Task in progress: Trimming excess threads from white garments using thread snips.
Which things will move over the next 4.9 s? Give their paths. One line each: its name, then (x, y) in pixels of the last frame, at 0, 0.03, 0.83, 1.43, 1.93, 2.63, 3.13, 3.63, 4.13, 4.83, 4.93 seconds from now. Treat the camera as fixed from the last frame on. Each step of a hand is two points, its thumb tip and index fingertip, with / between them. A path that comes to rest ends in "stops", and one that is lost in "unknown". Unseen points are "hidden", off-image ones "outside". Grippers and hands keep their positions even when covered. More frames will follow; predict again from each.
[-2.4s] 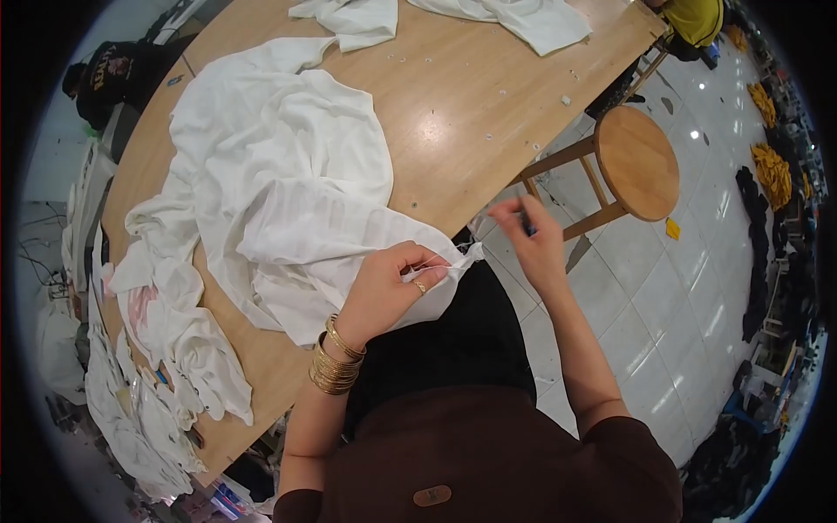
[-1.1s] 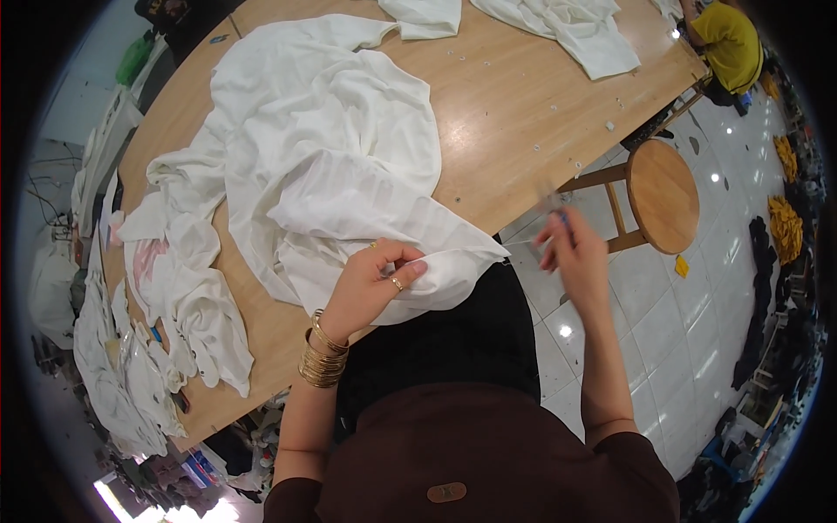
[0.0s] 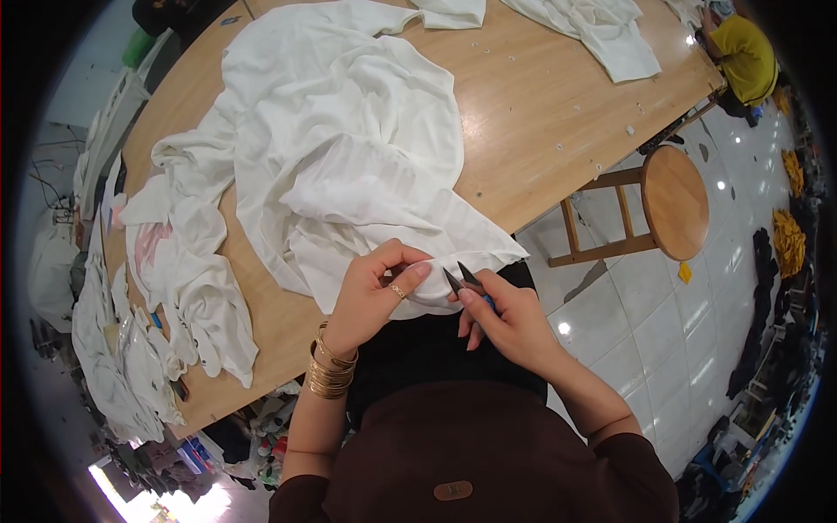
blue-handled thread snips: (476, 290) (476, 290) (473, 286) (471, 284) (498, 281) (478, 289) (477, 287) (477, 283) (478, 276) (486, 296) (488, 295)
left hand: (426, 269)/(429, 271) (426, 268)/(429, 271) (428, 274)/(435, 266) (431, 266)/(434, 266) (433, 272)/(430, 269) (429, 267)/(433, 268) (428, 267)/(435, 267) (431, 266)/(437, 267) (435, 271)/(436, 267) (444, 279)/(437, 276) (444, 279)/(437, 276)
right hand: (465, 292)/(459, 296) (465, 293)/(458, 297) (464, 292)/(458, 299) (461, 284)/(459, 287) (474, 282)/(475, 289) (460, 294)/(468, 305) (457, 292)/(464, 301) (457, 281)/(456, 283) (456, 269)/(457, 287) (474, 257)/(479, 293) (477, 257)/(482, 293)

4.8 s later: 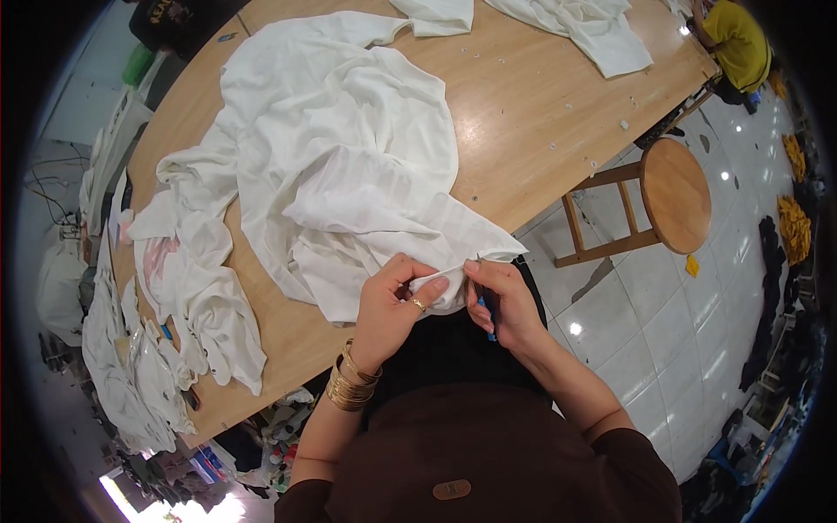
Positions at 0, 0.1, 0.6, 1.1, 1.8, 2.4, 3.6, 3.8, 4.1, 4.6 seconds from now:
large white garment: (354, 167) (353, 168) (354, 169) (334, 164) (304, 170) stops
blue-handled thread snips: (484, 298) (486, 297) (566, 261) (483, 265) (475, 239) (480, 255) (498, 238) (504, 237) (514, 235) (502, 241)
left hand: (442, 283)/(436, 281) (443, 283)/(436, 281) (427, 281)/(424, 281) (438, 271)/(436, 266) (425, 262)/(430, 258) (434, 267)/(435, 260) unknown
right hand: (470, 261)/(477, 296) (473, 260)/(480, 295) (564, 217)/(558, 251) (451, 271)/(458, 253) (449, 246)/(457, 250) (460, 257)/(474, 249) (480, 245)/(481, 238) (493, 253)/(491, 236) (503, 240)/(491, 220) (493, 243)/(478, 221)

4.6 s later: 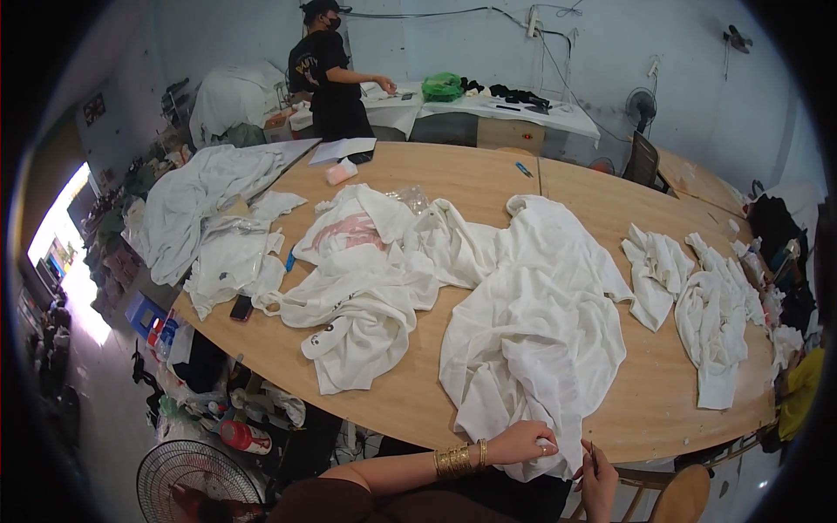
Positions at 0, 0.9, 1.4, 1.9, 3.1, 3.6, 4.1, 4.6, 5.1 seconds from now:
large white garment: (535, 335) (541, 336) (541, 335) (541, 337) (545, 336) (547, 336) (545, 336) (552, 350) (563, 364)
blue-handled thread snips: (590, 460) (588, 463) (589, 463) (589, 462) (574, 470) (570, 472) (563, 472) (556, 472) (552, 475)
left hand: (553, 452)/(550, 446) (551, 452)/(545, 450) (551, 452)/(546, 449) (550, 452)/(545, 448) (550, 439)/(547, 441) (549, 440)/(545, 443) (547, 442)/(543, 442) (540, 435)/(539, 440) (540, 439)/(540, 445)
right hand: (586, 458)/(586, 442) (582, 460)/(576, 451) (583, 459)/(577, 453) (582, 458)/(577, 452) (564, 465)/(554, 467) (560, 468)/(551, 471) unknown

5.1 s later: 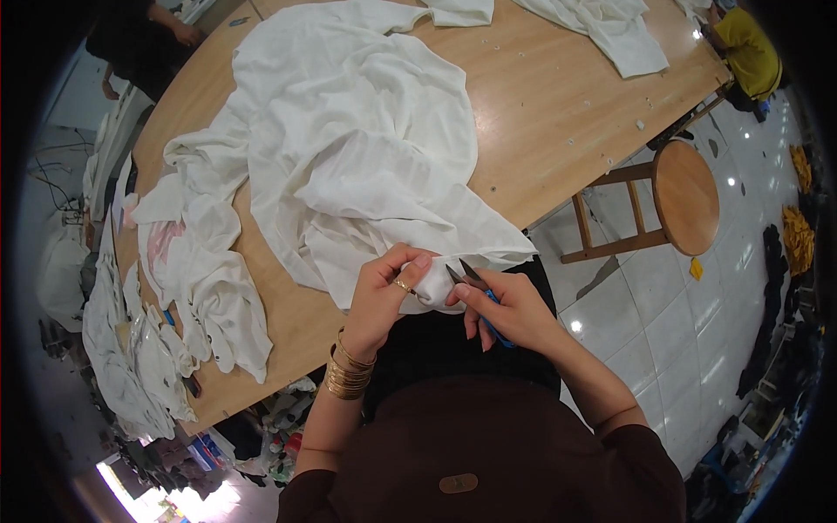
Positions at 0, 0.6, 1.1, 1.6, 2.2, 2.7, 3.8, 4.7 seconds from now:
blue-handled thread snips: (480, 288) (477, 284) (477, 283) (502, 264) (481, 278) (478, 280) (485, 293) (548, 269)
right hand: (460, 288)/(453, 302) (458, 286)/(451, 302) (458, 285)/(451, 301) (475, 265)/(471, 266) (469, 279)/(465, 285) (461, 281)/(455, 284) (467, 254)/(472, 292) (535, 225)/(532, 256)

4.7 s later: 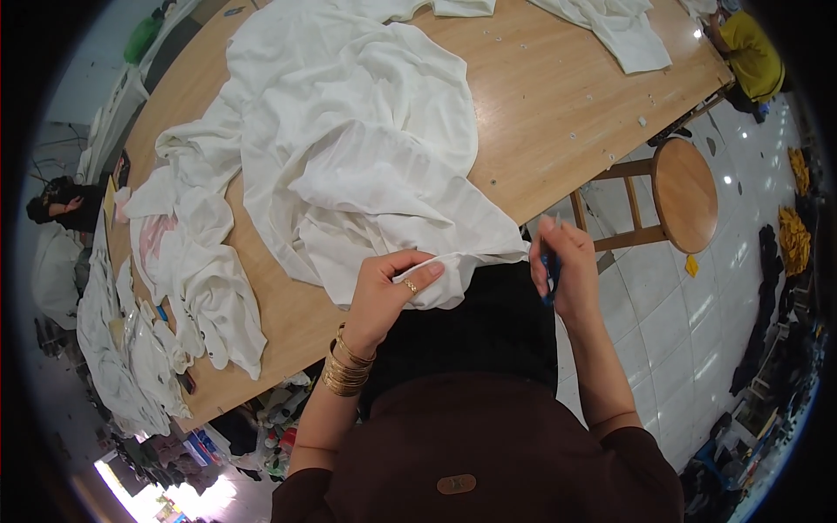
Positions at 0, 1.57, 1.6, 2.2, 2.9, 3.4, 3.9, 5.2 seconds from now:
blue-handled thread snips: (549, 268) (505, 272) (500, 273) (513, 250) (486, 281) stops
left hand: (439, 267)/(441, 268) (443, 256)/(445, 256) stops
right hand: (538, 223)/(533, 255) (487, 275)/(487, 262) (481, 280)/(479, 266) (483, 251)/(485, 248) (467, 272)/(459, 289) (465, 269)/(458, 291) stops

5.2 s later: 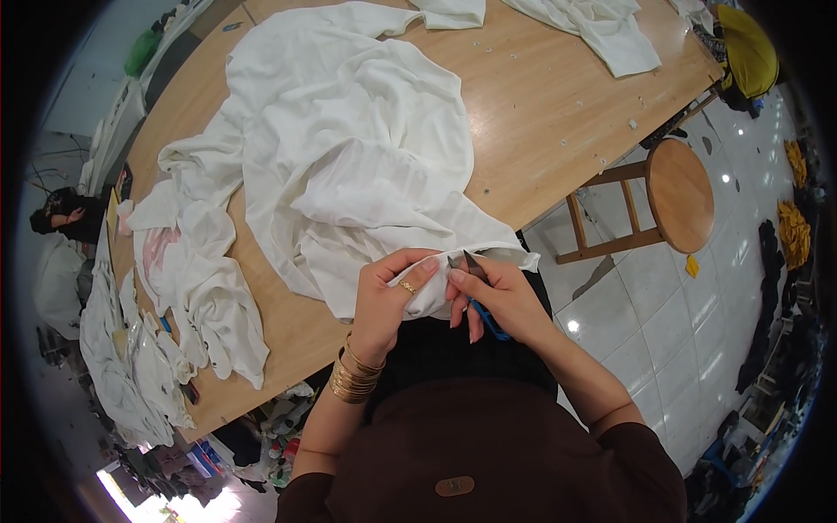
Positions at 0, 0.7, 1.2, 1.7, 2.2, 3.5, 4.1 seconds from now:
large white garment: (364, 163) (352, 149) (369, 125) (360, 142) (353, 161) hidden (358, 158)
blue-handled thread snips: (476, 286) (466, 277) (467, 280) (497, 286) (499, 262) (475, 269) (484, 270)
left hand: (431, 261)/(440, 258) (426, 265)/(429, 259) (421, 250)/(425, 248) (421, 255)/(423, 251) (428, 258)/(437, 255) unknown
right hand: (457, 269)/(454, 297) (445, 267)/(441, 284) (447, 241)/(450, 283) (485, 232)/(479, 281) (466, 263)/(469, 249) (455, 273)/(459, 282) (461, 260)/(457, 274)

